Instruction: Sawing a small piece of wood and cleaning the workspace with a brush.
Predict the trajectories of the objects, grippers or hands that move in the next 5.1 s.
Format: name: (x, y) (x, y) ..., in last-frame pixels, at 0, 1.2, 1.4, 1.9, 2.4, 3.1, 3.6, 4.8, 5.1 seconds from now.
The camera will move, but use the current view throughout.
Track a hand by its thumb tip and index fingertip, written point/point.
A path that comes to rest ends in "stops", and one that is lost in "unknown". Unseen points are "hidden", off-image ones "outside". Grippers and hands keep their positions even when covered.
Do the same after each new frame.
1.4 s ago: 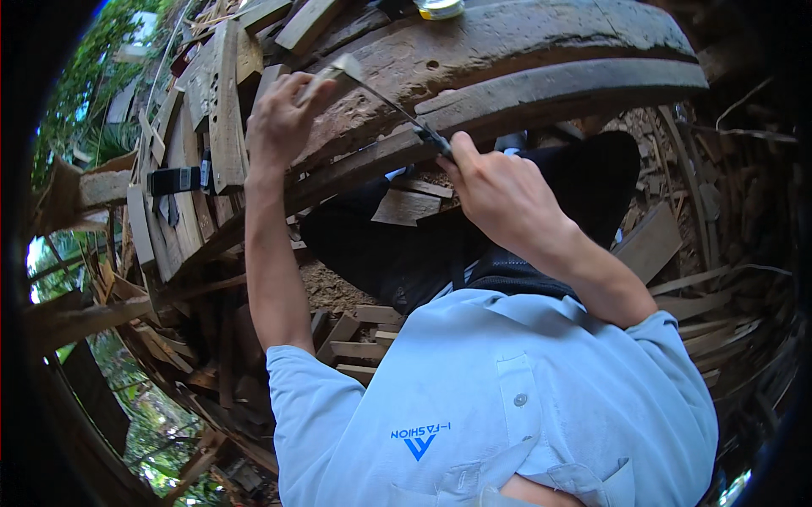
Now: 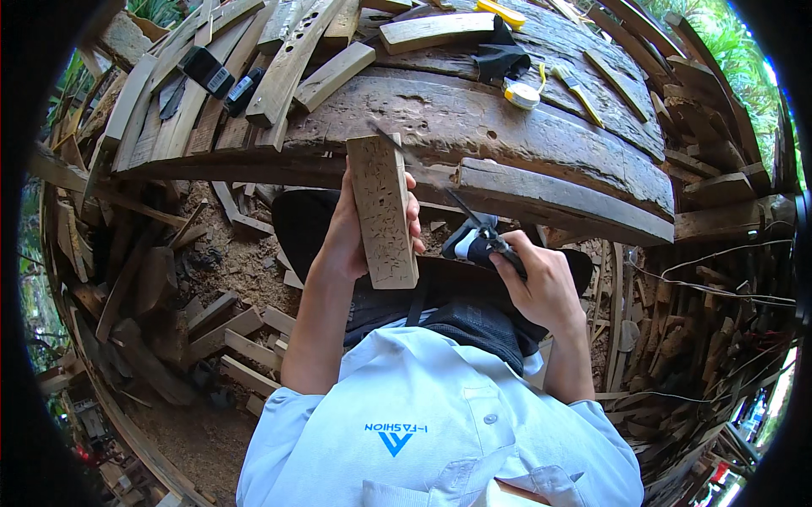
small wooden block: (382, 212) (395, 218) (395, 219) (389, 219) (372, 219) (339, 217) (340, 219) (327, 220) (324, 221)
small hand saw with black handle: (463, 209) (538, 236) (482, 205) (484, 203) (591, 135) (634, 150) stops
yellow-handled paintbrush: (577, 93) (577, 93) (577, 93) (577, 93) (577, 93) (577, 96) (604, 95) (456, 196) (473, 196)
left hand: (346, 161)/(409, 185) (373, 168)/(417, 196) (375, 169)/(419, 197) (367, 168)/(410, 199) (349, 174)/(390, 200) (317, 187)/(334, 190) (321, 190)/(334, 188) (307, 193)/(321, 190) (307, 193)/(321, 191)
right hand: (498, 260)/(504, 248) (517, 253)/(538, 233) (511, 253)/(525, 234) (499, 253)/(520, 236) (587, 173)/(605, 173) (579, 116)/(588, 105) (610, 105)/(604, 99) (460, 185)/(459, 184) (476, 203)/(474, 198)

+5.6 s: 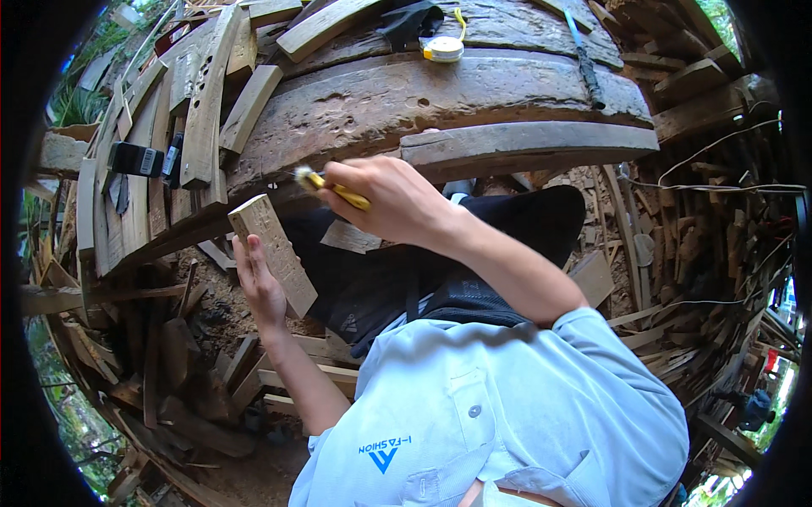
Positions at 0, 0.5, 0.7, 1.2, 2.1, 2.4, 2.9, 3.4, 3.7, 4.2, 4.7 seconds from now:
small wooden block: (275, 255) (264, 268) (256, 272) (265, 265) stops
yellow-handled paintbrush: (331, 189) (322, 189) (282, 203) (481, 111) (410, 109) (468, 68) (396, 123) (371, 70) (340, 73) (297, 100) (364, 112)
left hand: (248, 240)/(252, 231) (233, 257)/(236, 250) (229, 258)/(231, 247) (239, 252)/(234, 247) (244, 257)/(234, 251) (249, 256)/(242, 249) (250, 256)/(252, 249) (252, 251)/(259, 251) (253, 251)/(259, 253) (251, 259)/(253, 258) (248, 257)/(254, 254)
right hand: (325, 199)/(335, 193) (316, 194)/(328, 192) (287, 204)/(298, 199) (479, 110)/(478, 114) (407, 95)/(414, 104) (455, 66)/(459, 69) (393, 118)/(397, 115) (370, 90)/(366, 83) (334, 97)/(333, 93) (293, 106)/(296, 97) (374, 115)/(366, 112)

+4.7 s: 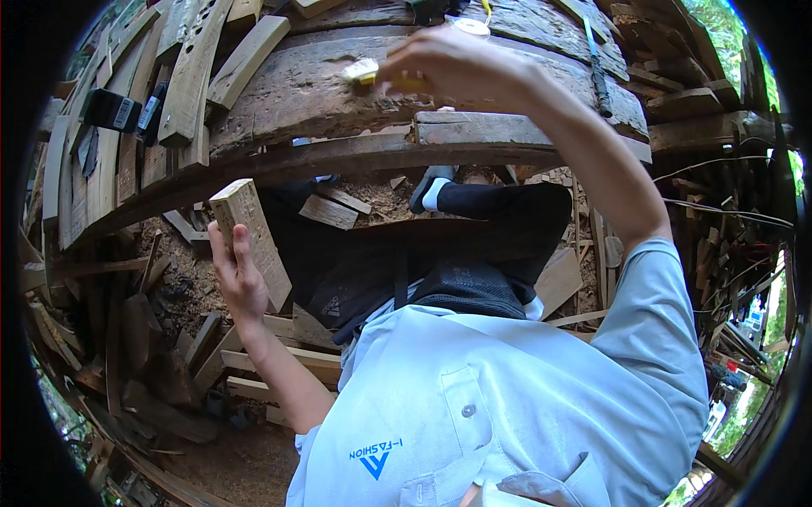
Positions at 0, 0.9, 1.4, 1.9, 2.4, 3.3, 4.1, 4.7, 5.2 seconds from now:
yellow-handled paintbrush: (384, 79) (410, 112) (443, 91) (389, 53) (317, 90) (439, 100) (392, 122) (334, 130) (384, 101)
left hand: (233, 227)/(237, 224) (242, 222)/(245, 218) (245, 222)/(243, 220) (249, 217)/(246, 216) (247, 222)/(246, 223) (241, 228)/(229, 218) (253, 216)/(245, 217) (245, 228)/(241, 224) (253, 217)/(248, 215)
right hand: (397, 84)/(387, 79) (407, 129)/(399, 122) (442, 98)/(432, 91) (382, 50)/(376, 54) (324, 68)/(325, 69) (443, 95)/(440, 91) (407, 115)/(403, 111) (337, 115)/(336, 108) (377, 116)/(373, 111)

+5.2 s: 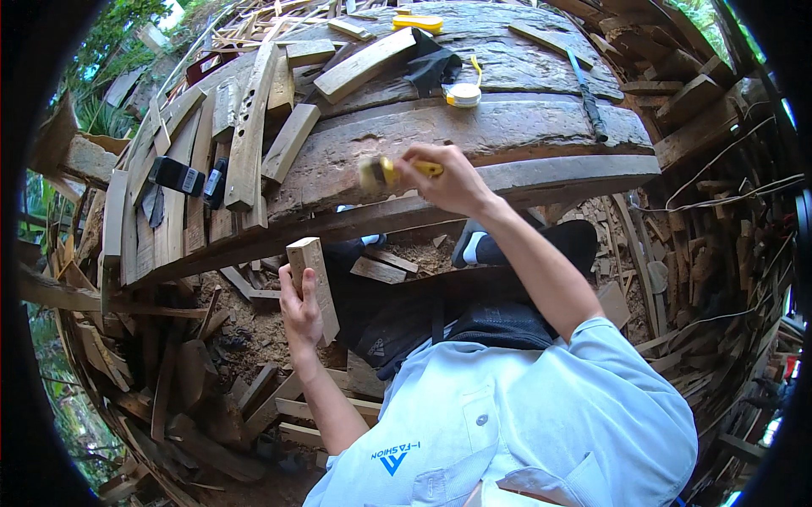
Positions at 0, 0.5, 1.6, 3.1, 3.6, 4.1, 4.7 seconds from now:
small wooden block: (317, 289) (316, 288) (330, 277) (331, 274) (325, 283) (351, 273) (349, 250)
yellow-handled paintbrush: (397, 171) (365, 187) (443, 147) (370, 133) (530, 152) (474, 196) (607, 159)
left hand: (304, 270)/(300, 270) (307, 268)/(301, 265) (326, 257)/(318, 257) (323, 253)/(318, 255) (317, 262)/(312, 265) (345, 251)/(338, 253) (344, 226)/(343, 226)
right hand: (393, 184)/(391, 180) (371, 170)/(371, 167) (441, 143)/(443, 151) (370, 129)/(374, 132) (532, 147)/(537, 153) (483, 199)/(484, 195) (619, 161)/(612, 160)

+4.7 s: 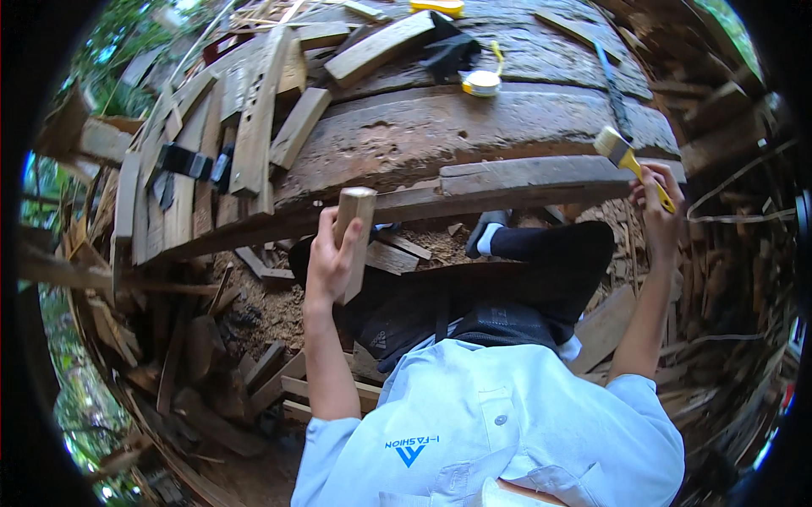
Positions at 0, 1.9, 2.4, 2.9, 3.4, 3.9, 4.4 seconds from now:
small wooden block: (355, 241) (379, 137) (379, 137) (378, 139) (422, 160) (437, 162) (441, 158)
small hand saw with black handle: (613, 93) (613, 93) (615, 79) (480, 124) (497, 168) (492, 192) (493, 200)
yellow-handled paintbrush: (633, 166) (543, 110) stops
left hand: (350, 217)/(352, 216) (392, 143)/(374, 119) (393, 145)/(369, 125) (394, 142)/(365, 129) (438, 180)/(417, 139) (457, 178)/(425, 140) (461, 180)/(427, 143)
right hand: (645, 169)/(638, 167) (583, 90)/(593, 82) (625, 100)/(632, 106) (513, 161)/(519, 169) (519, 212)/(522, 200) (515, 235)/(526, 230) (516, 243)/(523, 235)

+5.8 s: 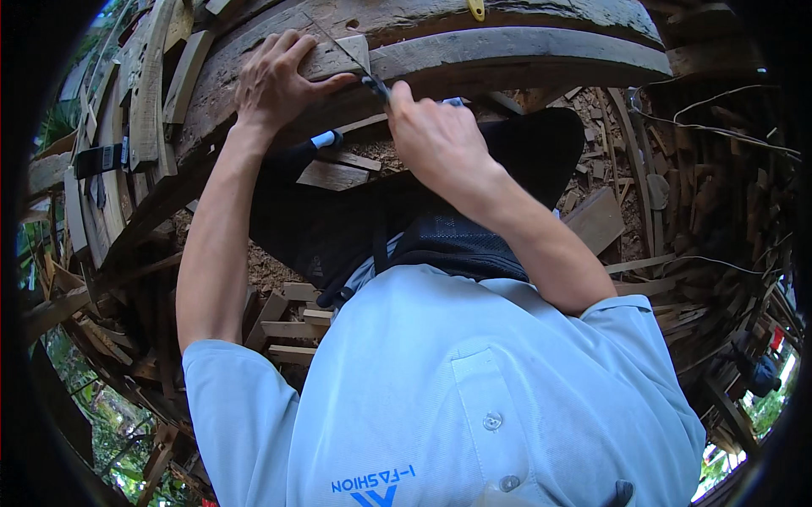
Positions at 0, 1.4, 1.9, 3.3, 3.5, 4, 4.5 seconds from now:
small wooden block: (330, 58) (313, 64) (305, 68) (286, 135) (296, 137) (291, 179) (294, 211)
small hand saw with black handle: (363, 71) (343, 77) (383, 123) (312, 134) (309, 129) (404, 54) (397, 74)
left hand: (348, 79)/(313, 43) (329, 82)/(295, 51) (319, 81)/(286, 56) (301, 138)/(283, 144) (293, 131)/(297, 146) (248, 159)/(307, 159) (238, 188)/(291, 184)
right hand: (409, 128)/(416, 117) (398, 135)/(400, 119) (423, 169)/(432, 162) (382, 183)/(401, 171) (383, 182)/(399, 168) (434, 131)/(434, 142) (428, 142)/(431, 156)

